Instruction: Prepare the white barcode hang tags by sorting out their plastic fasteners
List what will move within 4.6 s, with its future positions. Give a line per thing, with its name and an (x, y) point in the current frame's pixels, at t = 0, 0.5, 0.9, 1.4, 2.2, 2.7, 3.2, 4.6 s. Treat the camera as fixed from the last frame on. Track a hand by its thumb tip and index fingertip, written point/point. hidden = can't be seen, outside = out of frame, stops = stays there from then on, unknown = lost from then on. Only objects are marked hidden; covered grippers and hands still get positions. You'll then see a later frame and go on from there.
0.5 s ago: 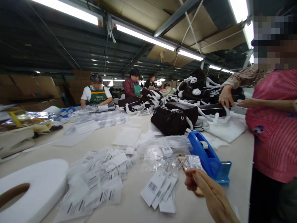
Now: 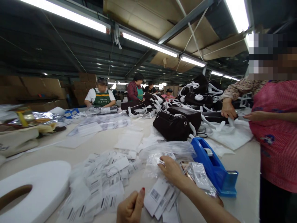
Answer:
small clear plastic bag: (155, 164) (150, 162) (151, 175) (156, 180) (159, 190) (196, 186) (202, 190) (190, 187)
white barcode hang tag: (155, 196) (155, 196) (155, 196) (155, 196) (155, 196) (155, 196) (163, 186) (165, 204)
left hand: (145, 189)/(140, 212) (141, 185)/(139, 187) (150, 185)/(149, 191) (156, 192)/(154, 200) (156, 194)/(155, 202) (148, 187)/(147, 185) (168, 189)/(162, 178) (174, 207)/(165, 182)
right hand: (159, 164)/(159, 162) (155, 160)/(156, 164) (154, 178)/(155, 183) (155, 185)/(161, 187) (160, 191)/(159, 190) (194, 185)/(195, 190) (200, 191)/(201, 197) (191, 180)/(180, 178)

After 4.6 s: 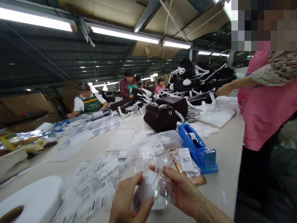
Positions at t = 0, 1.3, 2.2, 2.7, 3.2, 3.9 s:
small clear plastic bag: (160, 177) (115, 164) (128, 154) (132, 156) (141, 157) (133, 197)
white barcode hang tag: (143, 195) outside hidden hidden hidden (88, 193)
left hand: (149, 197)/(141, 176) (134, 222)/(142, 205) unknown
right hand: (163, 169)/(157, 169) (116, 156)/(121, 151) (126, 144)/(130, 144) (132, 144)/(135, 146) (142, 151)/(144, 151) (131, 204)/(132, 208)

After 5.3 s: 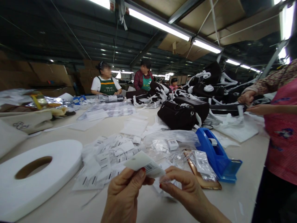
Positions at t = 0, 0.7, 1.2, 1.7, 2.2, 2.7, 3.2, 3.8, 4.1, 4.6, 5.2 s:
small clear plastic bag: (163, 185) (164, 187) (162, 188) (162, 189) (161, 189) (159, 188) (157, 186) (159, 193) (158, 194) (157, 201) (157, 204)
white barcode hang tag: (145, 165) (148, 169) (149, 171) (150, 172) (151, 174) (153, 173) (152, 174) (156, 188) (156, 191) (155, 197) (156, 200)
left hand: (148, 170)/(146, 168) (148, 172)/(150, 176) (150, 173)/(152, 181) (150, 173)/(151, 185) (151, 175)/(153, 187) (154, 175)/(158, 174) (153, 174)/(154, 167) (149, 173)/(150, 178) (150, 173)/(151, 173) (148, 175)/(148, 180) (149, 177)/(148, 184)
right hand: (162, 185)/(160, 187) (163, 187)/(162, 192) (161, 188)/(159, 193) (160, 190)/(160, 198) (161, 193)/(162, 203) (160, 186)/(152, 190) (157, 177)/(155, 189) (157, 174)/(150, 182) (155, 175)/(150, 184) (150, 180)/(153, 192) (154, 173)/(153, 185)

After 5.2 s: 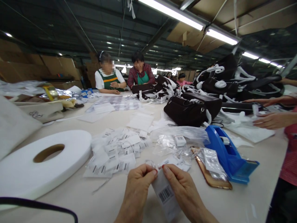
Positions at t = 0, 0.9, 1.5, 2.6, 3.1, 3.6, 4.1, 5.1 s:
small clear plastic bag: (166, 198) (168, 195) (159, 186) (169, 181) (170, 202) (178, 200) (175, 197) (173, 197)
white barcode hang tag: (165, 194) (167, 193) (156, 183) (168, 180) (171, 200) (178, 196) (175, 192) (174, 192)
left hand: (158, 171)/(156, 178) (162, 174)/(159, 176) (149, 165)/(146, 167) (158, 170)/(155, 166) (163, 172)/(166, 194) (173, 210)/(167, 206) (172, 209)/(167, 204) (170, 208)/(167, 205)
right hand: (163, 167)/(161, 179) (166, 166)/(165, 177) (170, 187)/(172, 193) (171, 171)/(171, 178) unknown

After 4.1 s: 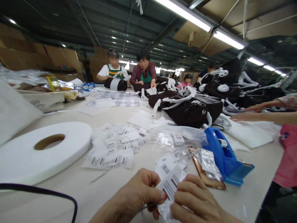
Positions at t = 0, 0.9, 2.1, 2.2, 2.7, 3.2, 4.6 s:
left hand: (168, 202)/(163, 197) (166, 201)/(163, 198) (168, 214)/(169, 205) (167, 212)/(170, 206) (167, 220)/(171, 213) (165, 207)/(169, 203) unknown
right hand: (181, 208)/(172, 212) (176, 213)/(170, 219) (173, 201)/(173, 212) (172, 201)/(173, 211) (172, 204)/(173, 216) (186, 181)/(182, 183) (176, 177)/(178, 180)

